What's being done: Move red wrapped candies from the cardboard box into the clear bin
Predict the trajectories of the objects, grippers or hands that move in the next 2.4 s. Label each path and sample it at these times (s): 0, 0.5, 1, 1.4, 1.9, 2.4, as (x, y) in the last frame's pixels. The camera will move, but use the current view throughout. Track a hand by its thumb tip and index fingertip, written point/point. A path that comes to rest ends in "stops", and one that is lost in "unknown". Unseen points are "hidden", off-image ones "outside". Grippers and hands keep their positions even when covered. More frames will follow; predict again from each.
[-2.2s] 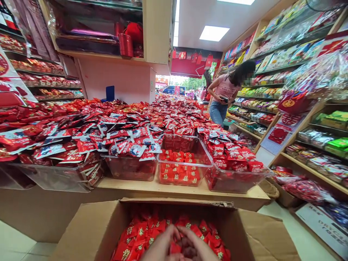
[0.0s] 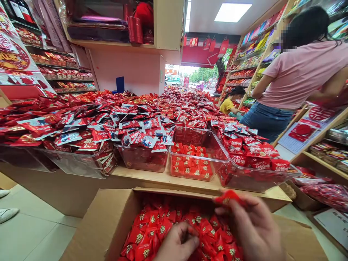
red wrapped candy with gold print: (228, 197) (177, 149) hidden hidden hidden hidden
red wrapped candy with gold print: hidden hidden hidden hidden (186, 230) (189, 217)
right hand: (232, 202)/(231, 195) (173, 141)/(174, 143) (176, 145)/(177, 146) (200, 244)/(192, 240) (187, 235)/(184, 232) (198, 217)/(197, 218)

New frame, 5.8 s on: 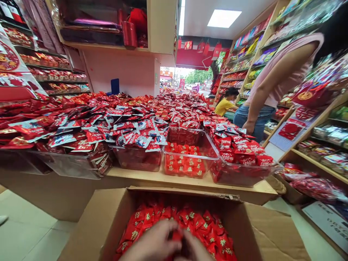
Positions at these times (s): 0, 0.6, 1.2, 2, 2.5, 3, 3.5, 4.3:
red wrapped candy with gold print: (177, 236) (182, 218) (186, 219) (189, 133) hidden hidden hidden hidden
left hand: (180, 234)/(181, 228) (181, 208)/(179, 210) (182, 209)/(178, 217) (193, 245)/(195, 244) unknown
right hand: (176, 247)/(173, 226) (187, 220)/(187, 220) (192, 226)/(191, 209) (192, 135)/(192, 135) (170, 144)/(171, 144) (183, 167)/(182, 168) outside (200, 233)/(201, 221)

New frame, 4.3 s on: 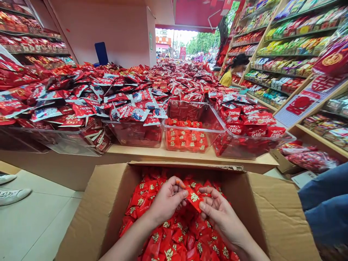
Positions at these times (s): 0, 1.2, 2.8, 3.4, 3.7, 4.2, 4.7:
left hand: (190, 190)/(184, 189) (196, 195)/(194, 198) (188, 210)/(192, 205) (178, 209)/(186, 201) (179, 198)/(185, 193) (185, 184)/(183, 185) (180, 180)/(176, 186)
right hand: (200, 201)/(200, 191) (204, 195)/(204, 196) (179, 102)/(180, 104) (202, 205)/(195, 187) (194, 189)/(191, 181) (186, 191)/(189, 184) (194, 189)/(197, 193)

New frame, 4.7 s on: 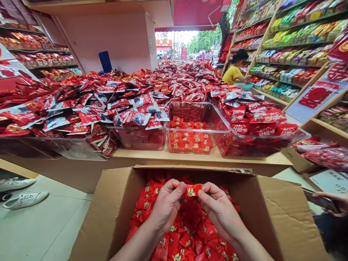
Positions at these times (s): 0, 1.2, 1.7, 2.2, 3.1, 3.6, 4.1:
left hand: (184, 183)/(180, 189) (187, 189)/(188, 189) unknown

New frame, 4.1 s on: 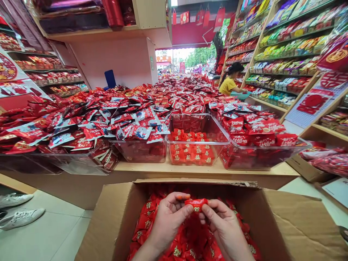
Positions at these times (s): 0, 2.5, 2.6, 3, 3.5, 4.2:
right hand: (204, 209)/(204, 207) (173, 128)/(175, 128) (178, 121)/(179, 121) (219, 223)/(211, 220) (214, 211)/(211, 211) (209, 215)/(209, 216)

